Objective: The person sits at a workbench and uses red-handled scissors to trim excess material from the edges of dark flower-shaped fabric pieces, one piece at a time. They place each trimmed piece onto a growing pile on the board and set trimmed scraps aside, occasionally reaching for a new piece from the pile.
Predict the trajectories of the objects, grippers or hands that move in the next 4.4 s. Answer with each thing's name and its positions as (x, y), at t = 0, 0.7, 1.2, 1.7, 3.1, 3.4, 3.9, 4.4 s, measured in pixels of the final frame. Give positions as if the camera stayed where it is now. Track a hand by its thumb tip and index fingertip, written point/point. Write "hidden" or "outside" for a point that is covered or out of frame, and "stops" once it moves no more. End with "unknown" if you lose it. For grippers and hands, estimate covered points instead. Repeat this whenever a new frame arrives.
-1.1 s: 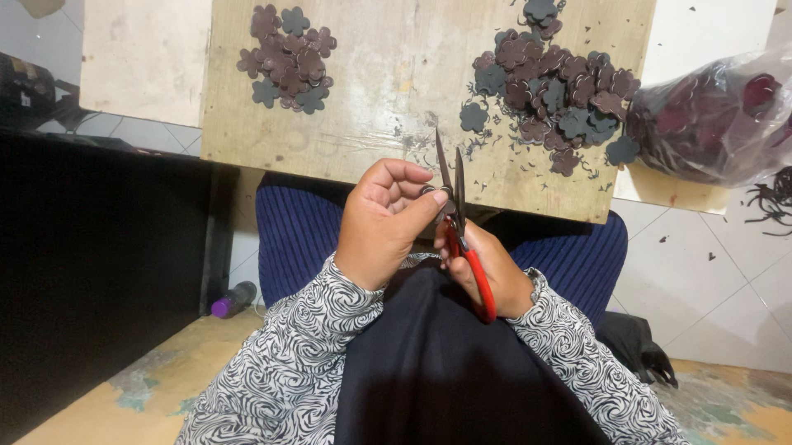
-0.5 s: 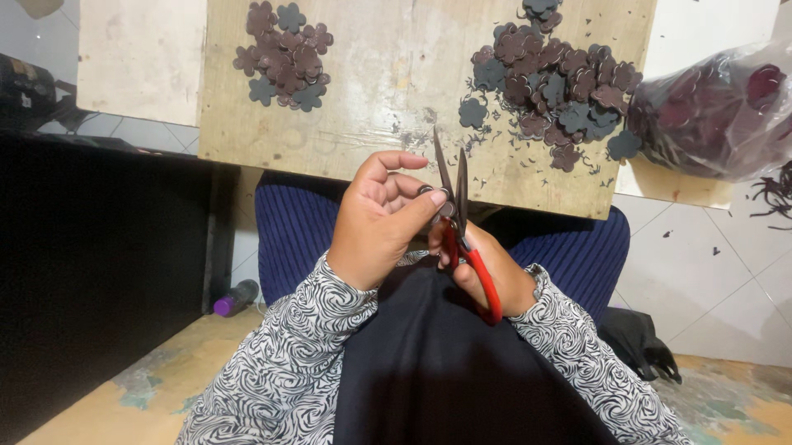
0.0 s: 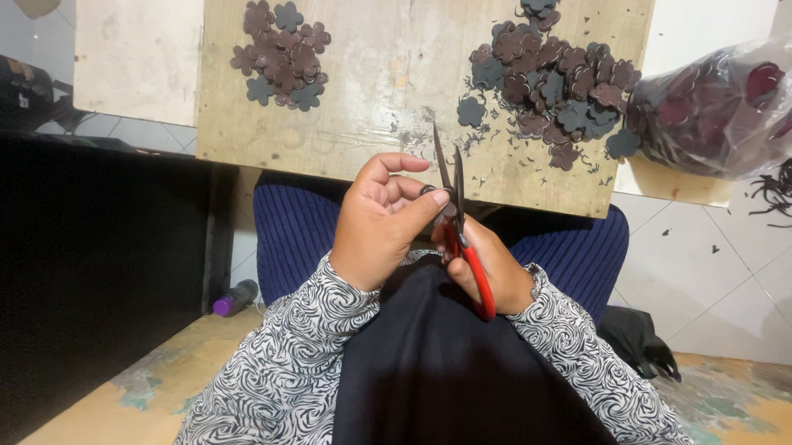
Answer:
red-handled scissors: (459, 226) (463, 234) (454, 236) (451, 234) (453, 239) (472, 228) (481, 205) (537, 170)
dark brown flower-shaped fabric piece: (439, 201) (430, 198) (423, 195) (423, 196) (414, 200) (421, 191) (418, 171) hidden
left hand: (434, 197)/(423, 166) (428, 195)/(430, 179) (424, 198)/(412, 160) (425, 199)/(411, 161) (420, 205)/(394, 170) (418, 195)/(400, 164) (400, 176)/(395, 146) (283, 73)/(247, 50)
right hand: (453, 268)/(433, 233) (469, 276)/(434, 247) (462, 281)/(429, 252) (457, 277)/(433, 252) (459, 279)/(449, 267) (475, 264)/(445, 246) (486, 236)/(455, 229) (532, 191)/(500, 192)

